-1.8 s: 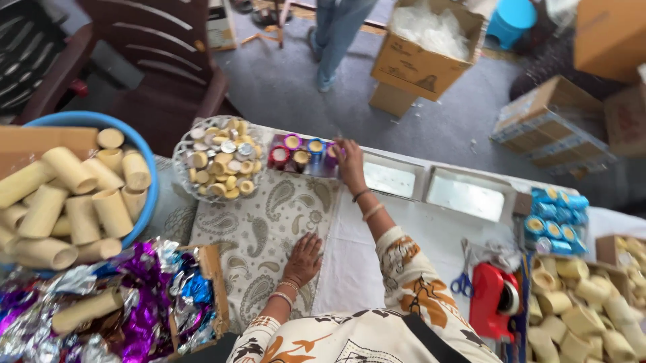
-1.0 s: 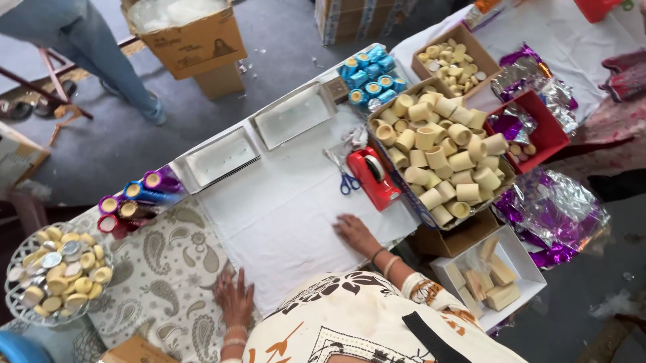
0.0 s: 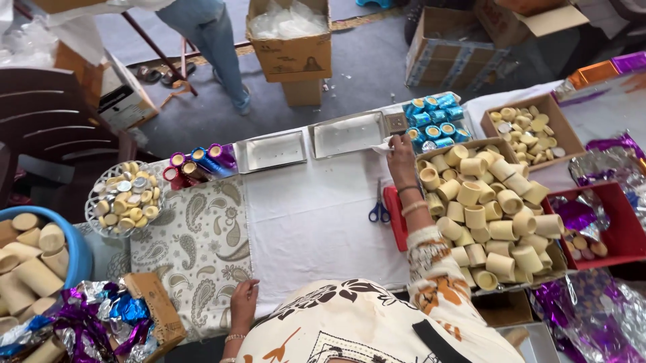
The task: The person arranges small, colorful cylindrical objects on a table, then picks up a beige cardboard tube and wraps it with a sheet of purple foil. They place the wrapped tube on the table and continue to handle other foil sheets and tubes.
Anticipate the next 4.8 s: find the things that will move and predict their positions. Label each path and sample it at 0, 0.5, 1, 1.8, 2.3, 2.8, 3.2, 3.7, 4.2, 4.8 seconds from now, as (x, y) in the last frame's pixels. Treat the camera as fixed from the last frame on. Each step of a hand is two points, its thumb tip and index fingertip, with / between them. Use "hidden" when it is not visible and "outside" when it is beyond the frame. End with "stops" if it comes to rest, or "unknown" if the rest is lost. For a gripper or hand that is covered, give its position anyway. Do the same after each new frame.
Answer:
small white wiping cloth: (386, 147) (301, 242) (284, 256) (278, 243) (180, 226) (242, 229) (253, 225) (275, 244) (261, 216) (236, 218)
beige cardboard tube: hidden hidden hidden (44, 255) (207, 232) (245, 233) (257, 235) (257, 231) (256, 219) (242, 217)
left hand: (256, 288)/(256, 281) (302, 246)/(301, 238) (229, 258)/(230, 250) (66, 251)/(28, 249) (230, 233)/(216, 213) (248, 238)/(239, 220) (264, 251)/(258, 226) (255, 229)/(255, 218) (269, 230)/(260, 212) (223, 201)/(236, 195)
right hand: (393, 149)/(390, 146) (307, 245)/(300, 236) (286, 250)/(280, 242) (285, 244)/(283, 236) (220, 228)/(202, 226) (256, 232)/(250, 223) (276, 240)/(256, 235) (279, 227)/(271, 225) (282, 214)/(274, 212) (253, 230)/(246, 221)

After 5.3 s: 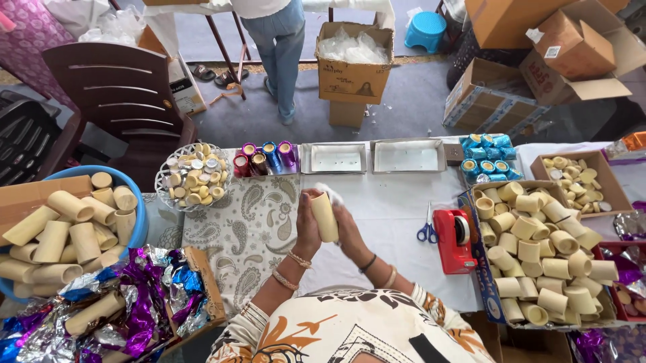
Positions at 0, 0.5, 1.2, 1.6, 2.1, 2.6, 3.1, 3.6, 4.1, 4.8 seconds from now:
small white wiping cloth: (329, 194) (334, 208) (349, 217) (357, 221) (336, 239) (338, 249) (364, 243) (355, 252) (335, 254) (434, 222)
beige cardboard tube: (324, 217) (328, 229) (347, 224) (329, 225) (329, 242) (331, 241) (325, 220) (315, 221) stops
left hand: (303, 195)/(318, 196) (324, 194)/(319, 206) (357, 227)/(346, 214) (336, 231)/(326, 204) (335, 256)/(336, 221) (335, 251)/(332, 224) (337, 232)/(331, 213) (344, 257)/(344, 234) (298, 272)/(297, 263) (223, 292)/(221, 287)
right hand: (336, 206)/(324, 200) (333, 209)/(324, 212) (341, 218)/(331, 216) (358, 212)/(350, 219) (338, 240)/(335, 233) (334, 241)/(335, 234) (365, 246)/(369, 232) (358, 252)/(355, 243) (340, 261)/(329, 245) (412, 224)/(424, 213)

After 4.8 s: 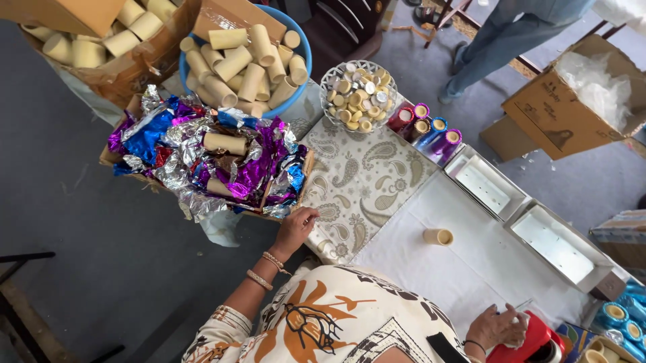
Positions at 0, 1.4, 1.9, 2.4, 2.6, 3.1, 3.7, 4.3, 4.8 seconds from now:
purple foil sheet: (121, 133) (121, 133) (133, 150) (144, 145) (146, 145) (136, 147) (94, 142) (164, 138) (212, 145)
red and silver foil sheet: hidden hidden hidden hidden hidden hidden (138, 117) (155, 114) (206, 111)
left hand: (315, 219)/(317, 214) (189, 170)/(185, 170) (137, 164)/(130, 159) (147, 155)/(146, 158) (146, 154)/(139, 153) (128, 155)/(127, 158) (79, 155)/(80, 154) (190, 153)/(186, 151) (246, 158)/(242, 157)
right hand: (492, 306)/(514, 309) (409, 242)/(409, 235) (410, 247)/(409, 239) (411, 249)/(410, 240) (409, 250)/(408, 242) (409, 254)/(408, 245) (405, 250)/(403, 242) (400, 235)/(399, 228) (266, 164)/(263, 145)

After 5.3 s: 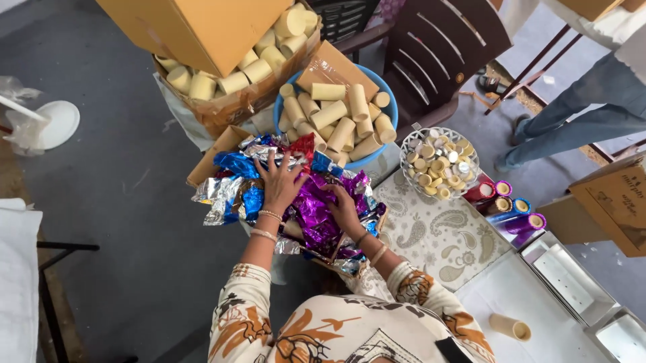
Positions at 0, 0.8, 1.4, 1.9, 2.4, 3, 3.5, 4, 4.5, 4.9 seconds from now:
purple foil sheet: (316, 202) (320, 192) (307, 200) (300, 203) (303, 210) (316, 209) (378, 181) (366, 190) (369, 200) (355, 189)
red and silver foil sheet: (298, 151) (298, 169) (280, 160) (294, 155) (299, 159) (296, 160) (276, 163) (247, 148) hidden hidden
blue foil sheet: (236, 164) (238, 165) (237, 166) (250, 149) (249, 155) (251, 158) (234, 173) (250, 159) hidden hidden
left hand: (306, 175)/(299, 169) (284, 178)/(283, 173) (271, 188)/(271, 168) (280, 184)/(292, 176) (292, 192)/(310, 175) (290, 186)/(290, 178) (288, 195)/(283, 182) (248, 163)/(248, 161) (261, 168)/(261, 168) (252, 158)/(251, 159)
right hand: (329, 205)/(323, 186) (350, 189)/(348, 182) (323, 202)/(310, 178) (315, 213)/(300, 187) (313, 214)/(303, 185) (343, 218)/(341, 204) (383, 201)/(379, 189) (373, 210)/(370, 199) (381, 224)/(378, 214) (369, 213)/(369, 199)

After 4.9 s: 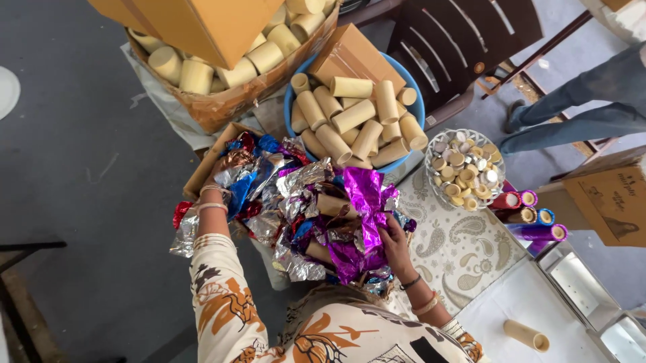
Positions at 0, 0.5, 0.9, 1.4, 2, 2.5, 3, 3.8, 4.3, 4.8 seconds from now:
purple foil sheet: (365, 204) (274, 206) (300, 218) (335, 234) (384, 256) (435, 292) (405, 233) (378, 194) (384, 201) (437, 285)
beige cardboard tube: hidden hidden hidden hidden hidden hidden hidden (256, 154) (237, 157) (269, 177)
left hand: (243, 156)/(242, 156) (240, 160)/(237, 154) (229, 175)/(230, 163) (228, 193)/(224, 182) (232, 180)/(231, 175) (243, 155)/(238, 148) (248, 185)/(253, 173) (264, 181)/(253, 179) (245, 170)/(241, 165) (452, 271)/(454, 246)
right hand: (377, 228)/(377, 213) (272, 207)/(252, 189) (261, 182)/(247, 177) (246, 190)/(231, 185) (399, 236)/(392, 225) (446, 276)/(441, 267) (399, 200)/(406, 201) (268, 164)/(268, 132) (392, 154)/(385, 151) (468, 264)/(474, 256)

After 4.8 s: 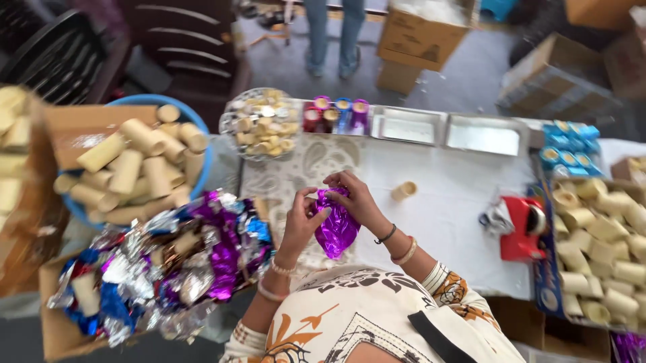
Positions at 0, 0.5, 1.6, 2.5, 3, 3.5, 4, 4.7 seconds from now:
purple foil sheet: (335, 224) (407, 210) (420, 192) (420, 174) (414, 184) (409, 212) (413, 220) (394, 223)
left hand: (324, 209)/(315, 188) (407, 203)/(402, 183) (420, 192)/(414, 185) (425, 221)/(435, 213) (409, 233)/(418, 227) (396, 187)/(387, 162) (381, 203)/(383, 187) (353, 195)/(352, 194)
right hand: (328, 194)/(328, 184) (433, 213)/(431, 209) (439, 199)/(444, 190) (454, 178)/(447, 182) (443, 178)/(437, 181) (427, 189)/(423, 196) (430, 194)/(426, 200) (415, 201)/(408, 197)

